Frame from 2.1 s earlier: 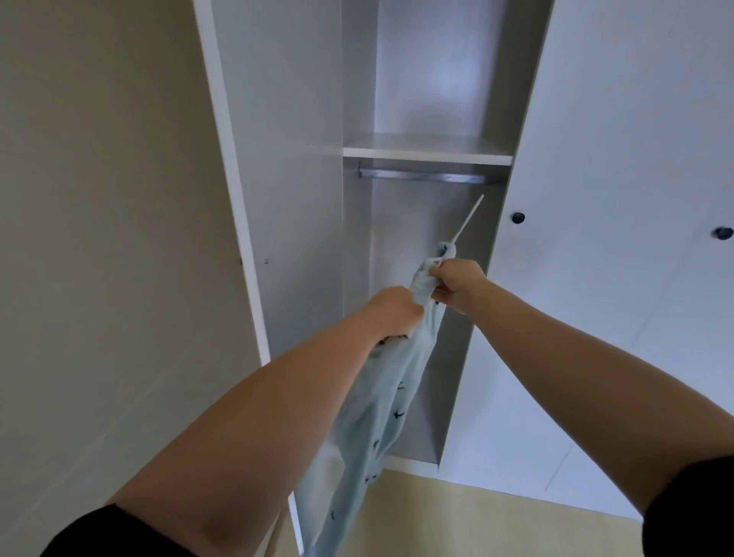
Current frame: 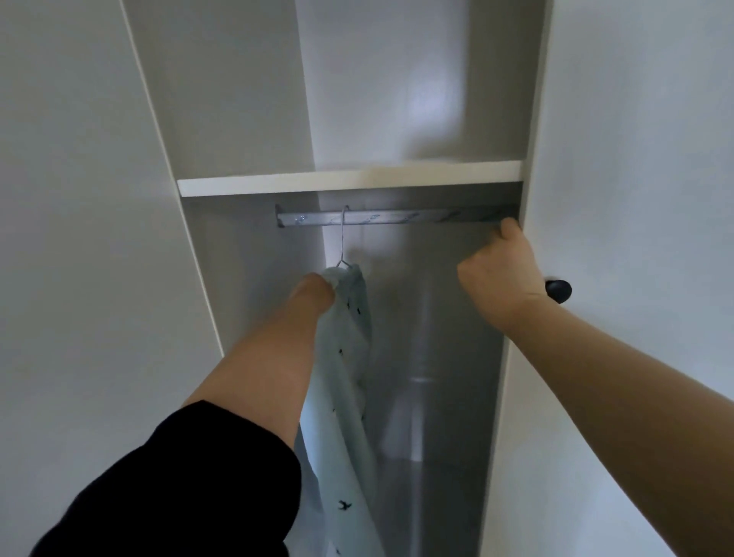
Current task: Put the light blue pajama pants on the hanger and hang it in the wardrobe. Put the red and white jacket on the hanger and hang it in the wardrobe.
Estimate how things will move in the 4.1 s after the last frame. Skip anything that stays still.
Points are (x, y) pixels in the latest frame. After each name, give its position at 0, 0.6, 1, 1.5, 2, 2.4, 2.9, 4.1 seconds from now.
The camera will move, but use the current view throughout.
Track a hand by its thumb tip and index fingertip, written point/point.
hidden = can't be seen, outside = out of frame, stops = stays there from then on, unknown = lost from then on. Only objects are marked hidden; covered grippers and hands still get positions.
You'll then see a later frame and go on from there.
light blue pajama pants: (341, 402) (363, 420) (363, 420) (363, 420) (363, 420) (363, 420) (363, 420) hidden
white right wardrobe door: (637, 253) outside outside hidden hidden hidden hidden hidden
left hand: (324, 285)/(318, 287) (408, 367)/(418, 345) (558, 466)/(542, 447) outside unknown
right hand: (498, 271)/(491, 288) (523, 280)/(529, 289) (562, 341)/(569, 328) outside unknown

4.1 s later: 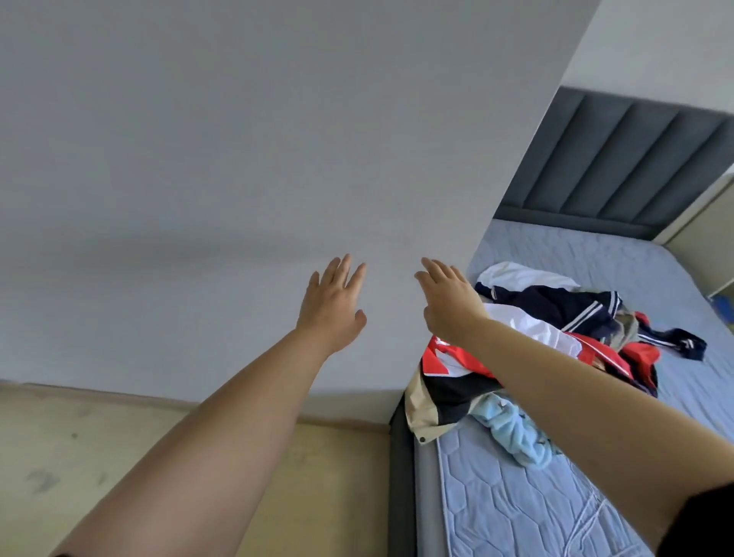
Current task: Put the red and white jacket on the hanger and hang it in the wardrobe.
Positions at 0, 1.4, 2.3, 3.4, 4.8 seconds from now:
light blue pajama top: (516, 431) (516, 431) (494, 480) (494, 461) (494, 461)
red and white jacket: (528, 339) (528, 339) (528, 339) (507, 343) (519, 435)
left hand: (359, 303)/(358, 257) (457, 478)/(446, 453) (450, 468)/(453, 465) (433, 448)/(438, 442) (446, 509)/(447, 489)
right hand: (432, 300)/(419, 272) (461, 473)/(462, 440) (484, 504)/(484, 499) (476, 386)/(473, 358) (493, 527)/(493, 515)

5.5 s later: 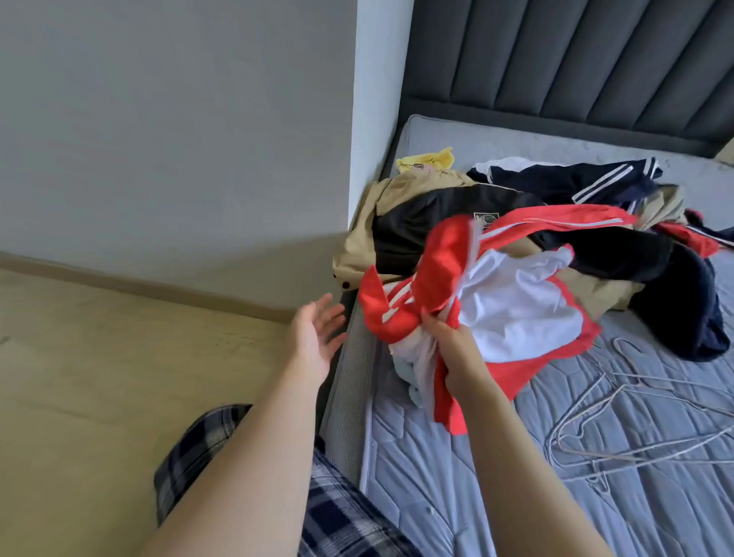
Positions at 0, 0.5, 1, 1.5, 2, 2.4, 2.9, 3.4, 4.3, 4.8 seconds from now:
red and white jacket: (493, 310) (424, 380) (424, 387) (423, 367) (412, 373) (407, 380) (396, 401) (118, 161) hidden outside
left hand: (315, 305)/(334, 298) (349, 305)/(359, 323) (412, 401)/(397, 328) (318, 290)/(324, 292) (388, 330)/(374, 344) (392, 312)/(382, 329) (304, 290)/(310, 292) outside unknown
right hand: (416, 314)/(413, 318) (452, 314)/(483, 303) (433, 355)/(435, 356) (485, 344)/(498, 310) (440, 342)/(451, 290) (425, 332)/(396, 295) (367, 285)/(367, 275) outside outside outside

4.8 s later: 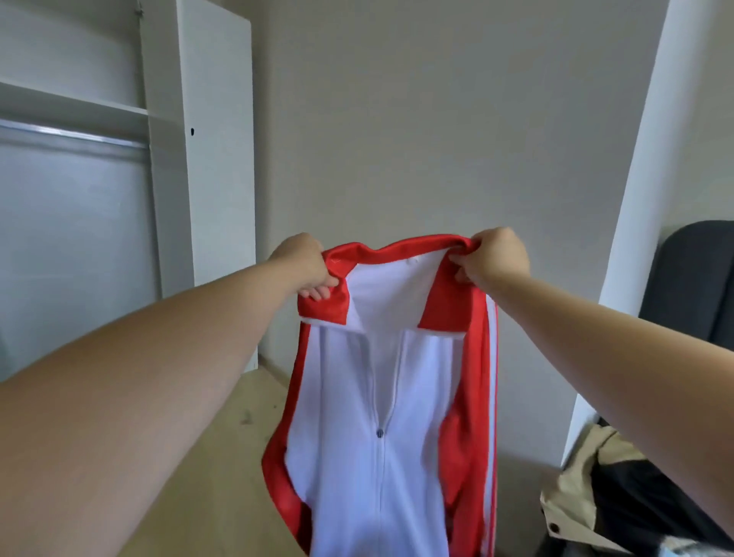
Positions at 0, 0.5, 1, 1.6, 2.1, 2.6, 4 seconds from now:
red and white jacket: (384, 408) (407, 399) (602, 248) outside outside outside outside
left hand: (336, 283)/(329, 285) (374, 248)/(365, 257) outside outside/(708, 280) (724, 392)/(721, 401) outside outside
right hand: (456, 256)/(458, 266) (506, 252)/(508, 265) outside outside outside outside outside

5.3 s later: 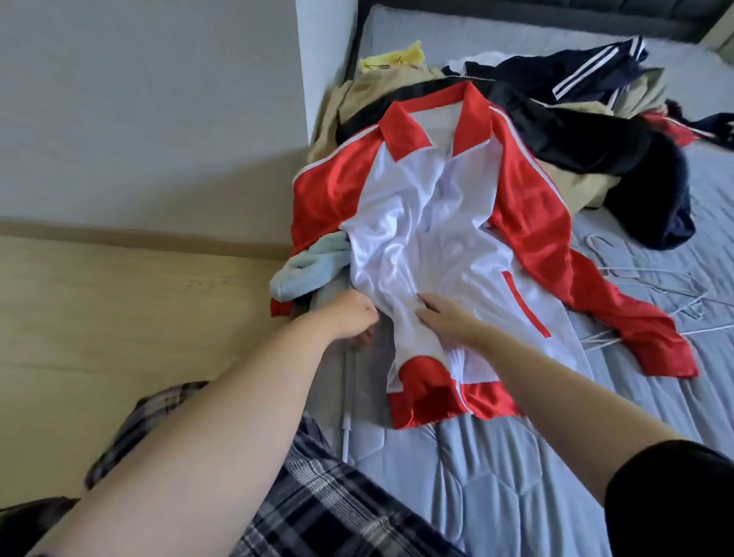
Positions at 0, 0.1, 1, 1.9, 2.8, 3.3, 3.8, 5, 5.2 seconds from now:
red and white jacket: (442, 253) (439, 254) (438, 262) (441, 263) (440, 286) (446, 286) stops
white wire hanger: (637, 293) (637, 293) (637, 293) (637, 293) (637, 293) (637, 293) (623, 294) (682, 330) (683, 330)
left hand: (371, 316)/(374, 331) (398, 339)/(396, 352) (361, 334)/(360, 311) (450, 411)/(444, 364) (434, 356)/(430, 316) (499, 359)/(496, 323) (489, 365)/(481, 321) (488, 364)/(484, 329) (510, 278)/(510, 284)
right hand: (416, 310)/(416, 296) (424, 317)/(419, 314) (490, 375)/(480, 368) (549, 367)/(568, 376) (508, 353)/(513, 330) (640, 350)/(642, 343) (633, 326)/(642, 328) outside/(733, 320) outside

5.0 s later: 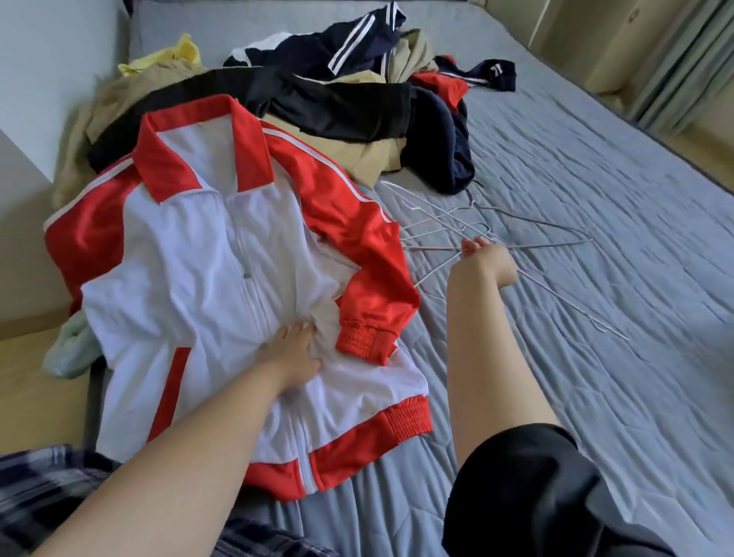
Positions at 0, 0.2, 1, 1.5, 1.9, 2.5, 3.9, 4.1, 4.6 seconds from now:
red and white jacket: (247, 293) (247, 293) (247, 293) (247, 293) (247, 293) (247, 293) (236, 288) (235, 296) (239, 313)
white wire hanger: (493, 255) (494, 258) (434, 289) (445, 241) (386, 213) (290, 183) (304, 215) (302, 214) (292, 192)
left hand: (318, 355)/(312, 321) (299, 269)/(310, 273) (311, 272)/(330, 280) (348, 260)/(367, 263) (292, 274)/(314, 274) (222, 298)/(234, 285) (105, 199)/(114, 188) (109, 228)/(95, 208) (90, 263)/(86, 237)
right hand: (491, 257)/(486, 246) (491, 268)/(497, 253) (428, 329)/(427, 316) (429, 251)/(431, 270) (347, 202)/(394, 236) (241, 218)/(283, 214) (306, 251)/(295, 260) (306, 242)/(303, 256) (296, 216)/(296, 223)

